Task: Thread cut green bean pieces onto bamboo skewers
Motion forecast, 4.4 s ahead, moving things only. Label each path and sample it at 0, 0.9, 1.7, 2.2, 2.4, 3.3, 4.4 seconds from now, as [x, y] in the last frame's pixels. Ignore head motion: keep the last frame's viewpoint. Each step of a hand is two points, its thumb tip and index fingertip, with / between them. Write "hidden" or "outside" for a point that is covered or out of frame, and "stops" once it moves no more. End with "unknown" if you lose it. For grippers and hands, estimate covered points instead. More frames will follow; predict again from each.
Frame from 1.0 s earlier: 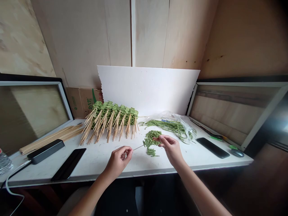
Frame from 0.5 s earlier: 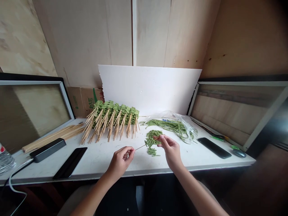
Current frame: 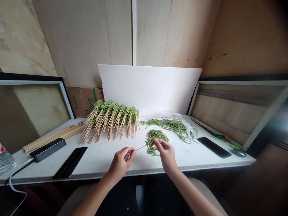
bamboo skewer with green bean pieces: [146, 145] [141, 140] [144, 143] [144, 143] [144, 143] [145, 144] [141, 140]
left hand: [134, 152]/[134, 153] [130, 148]/[130, 149] [133, 151]/[132, 152] [132, 151]/[132, 152] [132, 151]/[133, 153] [133, 152]/[133, 152] [131, 149]/[131, 149]
right hand: [155, 140]/[154, 140] [159, 143]/[157, 143] [160, 135]/[157, 134] [161, 136]/[159, 135] [161, 136]/[159, 135] [161, 136]/[158, 136] [155, 139]/[153, 137]

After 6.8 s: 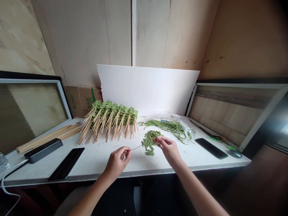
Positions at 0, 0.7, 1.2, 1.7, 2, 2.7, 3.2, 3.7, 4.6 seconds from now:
bamboo skewer with green bean pieces: [142, 145] [142, 145] [139, 140] [137, 141] [135, 140] [141, 144] stops
cut green bean piece: hidden hidden hidden [148, 147] [150, 142] [153, 139] stops
left hand: [130, 152]/[131, 154] [129, 153]/[131, 153] [127, 148]/[127, 149] [126, 148]/[126, 149] [124, 147]/[124, 148] [129, 151]/[129, 152] [129, 152]/[130, 153] stops
right hand: [158, 138]/[156, 138] [156, 140]/[154, 140] [153, 141]/[153, 142] [147, 146]/[152, 147] [149, 140]/[151, 143] [157, 137]/[154, 138] [157, 137]/[155, 138] [157, 139]/[155, 140] [157, 137]/[155, 137]

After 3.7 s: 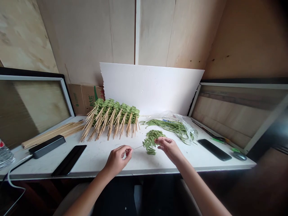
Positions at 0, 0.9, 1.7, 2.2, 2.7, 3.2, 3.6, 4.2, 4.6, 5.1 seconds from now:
cut green bean piece: hidden hidden hidden hidden hidden [164, 133] [160, 134] [159, 136] [158, 139] hidden
right hand: [159, 138]/[158, 139] [160, 136]/[158, 136] [160, 138]/[158, 137] [158, 138]/[156, 137] [159, 137]/[157, 138] [164, 135]/[161, 134] [163, 135]/[159, 135] [162, 136]/[160, 136] [160, 137]/[158, 138] [157, 138]/[155, 137]

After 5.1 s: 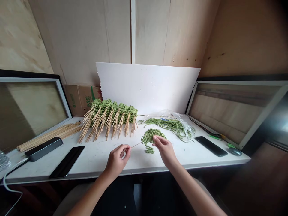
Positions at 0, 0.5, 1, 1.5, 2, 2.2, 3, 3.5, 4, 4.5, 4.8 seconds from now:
cut green bean piece: hidden [150, 149] [150, 142] [156, 136] [155, 137] [155, 137] [155, 138] [154, 139] hidden hidden hidden
right hand: [155, 137]/[153, 136] [150, 147]/[151, 150] [153, 142]/[151, 142] [159, 134]/[157, 135] [158, 135]/[156, 135] [158, 136]/[156, 135] [157, 135]/[155, 135] [155, 138]/[153, 139] [153, 137]/[152, 138] [158, 135]/[156, 135] [158, 134]/[155, 136]

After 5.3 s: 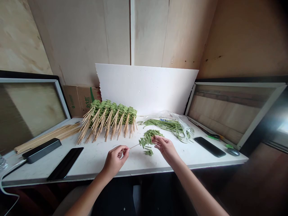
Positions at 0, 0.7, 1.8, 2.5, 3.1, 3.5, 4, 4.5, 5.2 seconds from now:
bamboo skewer with green bean pieces: [140, 143] [140, 143] [132, 135] [133, 136] [138, 142] stops
cut green bean piece: hidden hidden [146, 147] [148, 148] [154, 138] stops
left hand: [128, 150]/[128, 151] [128, 150]/[129, 151] [121, 144]/[122, 144] [121, 145]/[122, 146] [126, 149]/[127, 150] stops
right hand: [156, 136]/[154, 137] [156, 136]/[154, 137] [147, 149]/[148, 150] [150, 149]/[150, 150] [157, 136]/[155, 136] [155, 137]/[154, 137] stops

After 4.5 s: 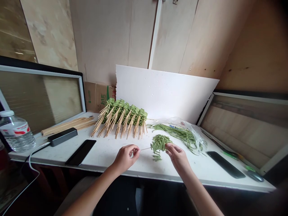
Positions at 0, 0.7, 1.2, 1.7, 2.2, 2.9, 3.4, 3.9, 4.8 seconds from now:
bamboo skewer with green bean pieces: [152, 148] [152, 147] [150, 146] [146, 142] [149, 145] [125, 117] [122, 104] [126, 107] hidden
left hand: [139, 151]/[139, 153] [139, 150]/[140, 152] [137, 150]/[137, 151] [134, 147]/[134, 148] [137, 149]/[136, 151] [124, 128]/[124, 129] [125, 107]/[123, 106] [127, 110]/[125, 112] [92, 146]/[85, 145]
right hand: [168, 144]/[167, 145] [167, 145]/[166, 145] [166, 144]/[163, 144] [157, 148]/[157, 150] [167, 140]/[164, 141] [165, 148]/[165, 151] [169, 153]/[168, 154] stops

